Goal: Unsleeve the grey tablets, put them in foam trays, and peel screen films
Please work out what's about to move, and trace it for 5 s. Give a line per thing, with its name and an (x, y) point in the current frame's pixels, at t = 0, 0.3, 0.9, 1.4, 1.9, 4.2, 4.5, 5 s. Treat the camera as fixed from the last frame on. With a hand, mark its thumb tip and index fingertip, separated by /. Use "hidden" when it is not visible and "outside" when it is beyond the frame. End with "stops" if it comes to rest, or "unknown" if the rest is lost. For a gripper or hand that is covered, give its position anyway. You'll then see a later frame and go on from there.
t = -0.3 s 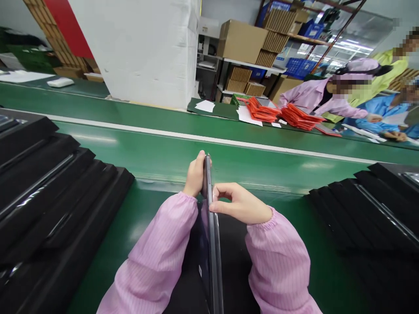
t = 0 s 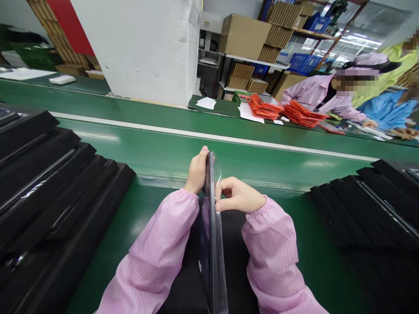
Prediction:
grey tablet: (209, 237) (213, 235) (229, 249) (242, 261) (255, 273) (233, 226) (229, 223) (220, 218)
clear plastic back film: (220, 235) (223, 235) (239, 250) (251, 263) (264, 275) (234, 230) (229, 225) (220, 220)
left hand: (206, 142)/(210, 164) (211, 144)/(213, 164) (228, 157)/(234, 172) (242, 176)/(248, 187) (286, 228)/(260, 204) (223, 286)/(227, 243) (215, 249)/(213, 239) (206, 243)/(209, 235)
right hand: (212, 212)/(219, 207) (217, 216)/(220, 209) (234, 212)/(243, 209) (247, 234)/(261, 226) (261, 239)/(276, 244) (310, 169)/(271, 184) (267, 173)/(257, 165) (250, 214)/(251, 213)

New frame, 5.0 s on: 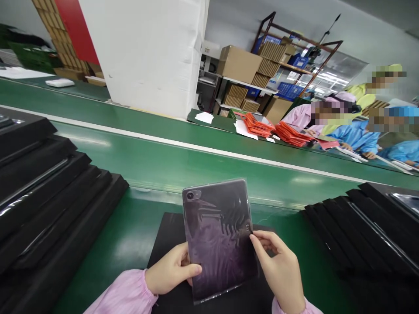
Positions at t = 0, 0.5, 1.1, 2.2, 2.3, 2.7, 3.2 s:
grey tablet: (220, 239) (221, 237) (221, 233) (213, 231) (211, 228) (209, 238) (278, 284)
clear plastic back film: (220, 241) (221, 237) hidden hidden (155, 267) (222, 249) (277, 289)
left hand: (206, 270)/(208, 258) (208, 269)/(207, 260) (208, 266)/(210, 258) (200, 254)/(195, 247) (201, 254)/(192, 251) (199, 258)/(197, 250) (207, 273)/(208, 246)
right hand: (252, 235)/(252, 234) (248, 222)/(250, 225) unknown

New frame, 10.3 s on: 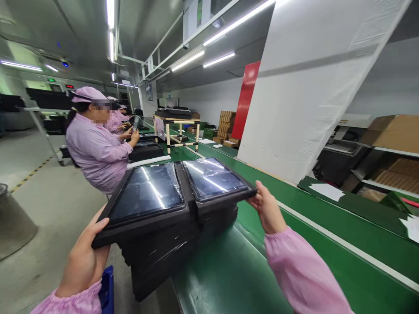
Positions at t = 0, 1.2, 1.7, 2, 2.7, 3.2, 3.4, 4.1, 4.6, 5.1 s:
black foam tray with two tablets: (183, 194) outside outside outside stops
clear screen film with white label: (147, 190) (241, 303) (236, 302) (235, 303) (233, 306) outside outside outside outside outside
clear screen film with white label: (213, 177) outside outside outside stops
left hand: (111, 209)/(117, 197) (202, 294)/(212, 264) (202, 309)/(212, 273) outside/(205, 279) outside/(206, 279) outside/(206, 279) outside/(206, 278) outside/(206, 278) outside/(206, 278) outside/(205, 279)

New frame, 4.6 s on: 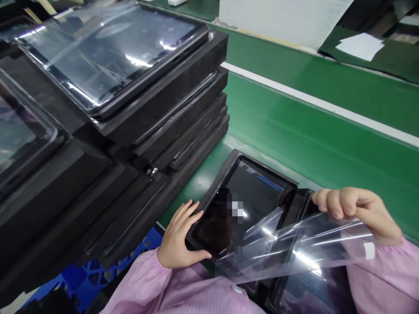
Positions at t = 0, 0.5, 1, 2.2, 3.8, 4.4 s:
clear screen film with white label: (301, 249) (308, 254) (239, 221) (248, 220) stops
clear screen film with white label: (314, 288) (314, 288) (314, 288) (314, 288) (287, 246) (301, 262)
left hand: (212, 252)/(203, 212) (210, 250)/(203, 213) (200, 245)/(201, 214) (224, 253)/(243, 240) (250, 274)/(250, 281) (278, 312)/outside
right hand: (342, 205)/(352, 218) (350, 208)/(356, 220) (291, 191)/(295, 188) (406, 236)/(390, 223) (400, 268)/(387, 259) outside/(372, 255)

